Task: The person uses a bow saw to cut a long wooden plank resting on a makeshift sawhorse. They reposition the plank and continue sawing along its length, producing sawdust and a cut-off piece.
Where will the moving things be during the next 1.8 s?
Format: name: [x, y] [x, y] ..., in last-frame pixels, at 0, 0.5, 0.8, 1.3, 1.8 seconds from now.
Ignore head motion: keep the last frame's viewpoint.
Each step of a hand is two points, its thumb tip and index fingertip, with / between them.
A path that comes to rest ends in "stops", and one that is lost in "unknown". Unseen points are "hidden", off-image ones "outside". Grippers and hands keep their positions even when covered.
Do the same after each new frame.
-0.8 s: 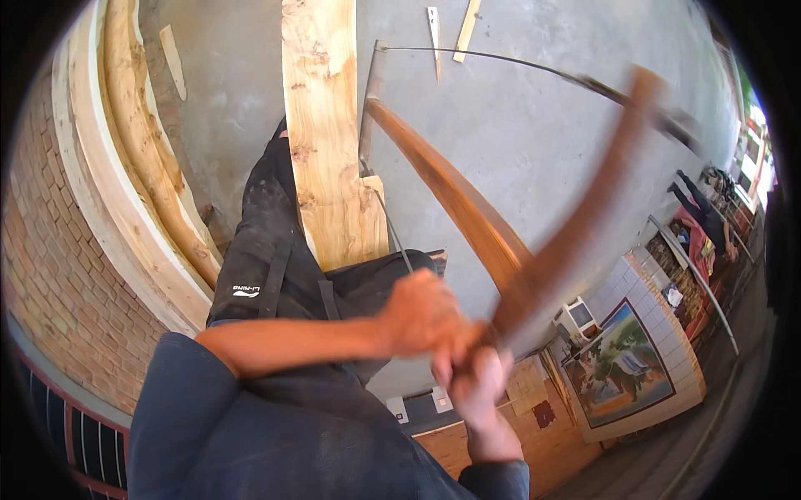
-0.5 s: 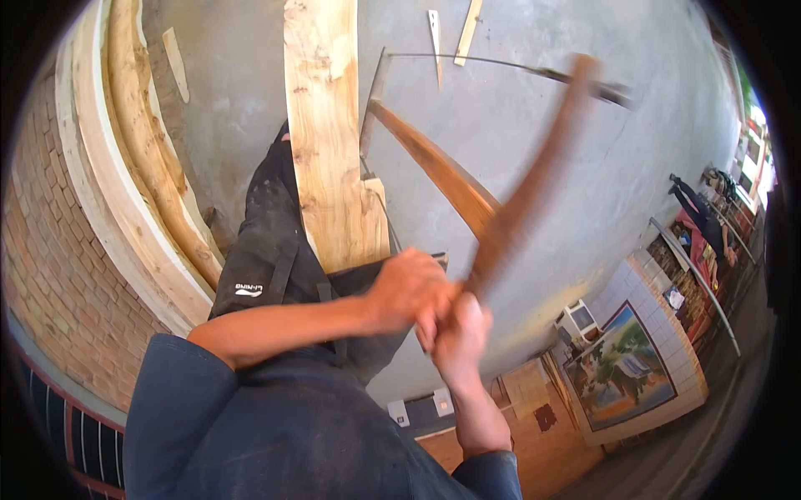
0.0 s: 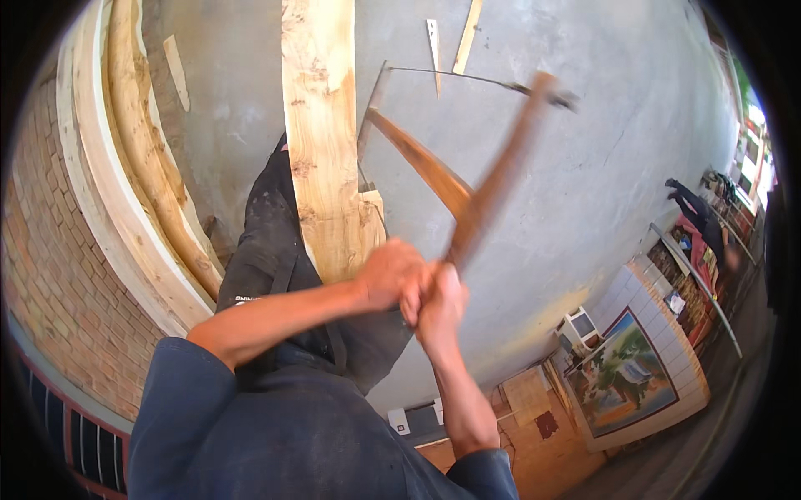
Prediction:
wooden frame bow saw: [425, 165] [425, 164] [463, 236] [435, 179] [419, 157]
left hand: [427, 291]/[422, 283] [428, 294]/[415, 287] [458, 381]/[438, 373] [427, 310]/[412, 302] [413, 286]/[406, 273]
right hand: [457, 271]/[432, 301] [449, 269]/[422, 292] [495, 424]/[473, 429] [460, 294]/[434, 315] [441, 251]/[422, 279]

